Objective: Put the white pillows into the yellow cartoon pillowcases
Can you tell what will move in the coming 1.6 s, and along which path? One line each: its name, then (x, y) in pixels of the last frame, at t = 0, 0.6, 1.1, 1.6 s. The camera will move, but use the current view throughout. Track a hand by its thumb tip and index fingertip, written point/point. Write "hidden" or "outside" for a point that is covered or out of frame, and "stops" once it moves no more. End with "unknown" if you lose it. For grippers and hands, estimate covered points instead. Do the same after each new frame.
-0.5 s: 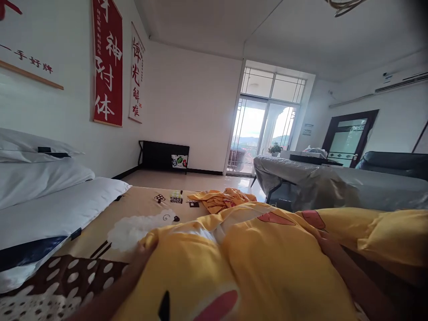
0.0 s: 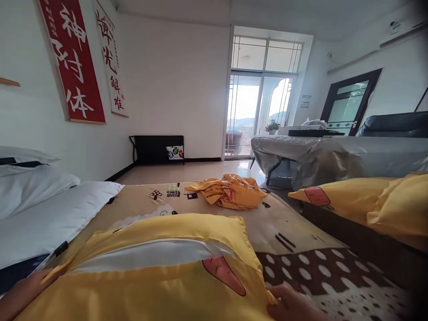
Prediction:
white pillow in yellow cartoon pillowcase: hidden (159, 253) (155, 248) (146, 253)

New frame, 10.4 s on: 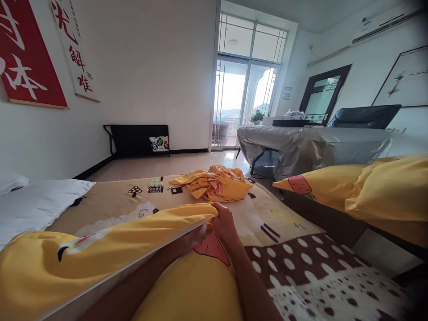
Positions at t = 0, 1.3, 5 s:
white pillow in yellow cartoon pillowcase: (127, 259) (123, 261) (120, 267)
left hand: (208, 224)/(211, 216) (209, 238)/(215, 227) unknown
right hand: (213, 218)/(207, 212) (211, 218)/(203, 212) (211, 232)/(206, 227)

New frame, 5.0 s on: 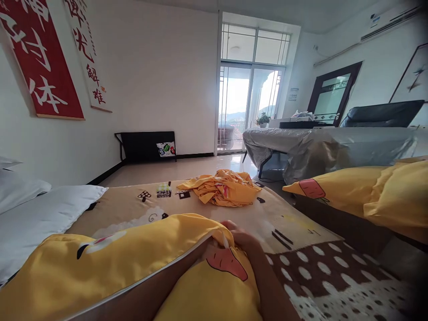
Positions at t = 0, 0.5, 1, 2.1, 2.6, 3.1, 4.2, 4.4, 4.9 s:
white pillow in yellow cartoon pillowcase: (134, 269) (143, 255) (131, 320) outside hidden (113, 289) (186, 258) (180, 254) (205, 250)
right hand: (221, 237)/(216, 232) (226, 203)/(227, 206) (250, 168)/(252, 173) (379, 101)/(338, 111) (390, 24)/(391, 58) (264, 76)/(258, 86) (282, 189)/(268, 184) (271, 182)/(259, 180) (270, 224)/(255, 213)

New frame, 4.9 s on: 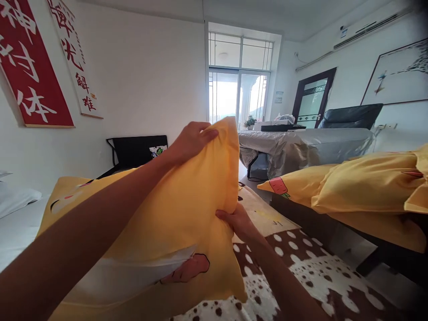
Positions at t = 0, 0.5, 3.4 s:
white pillow in yellow cartoon pillowcase: (157, 232) (170, 217) (127, 249)
left hand: (222, 133)/(209, 143) (225, 145)/(215, 152) (115, 233)/(124, 221)
right hand: (214, 214)/(210, 207) (223, 201)/(220, 205) (184, 235)/(184, 234)

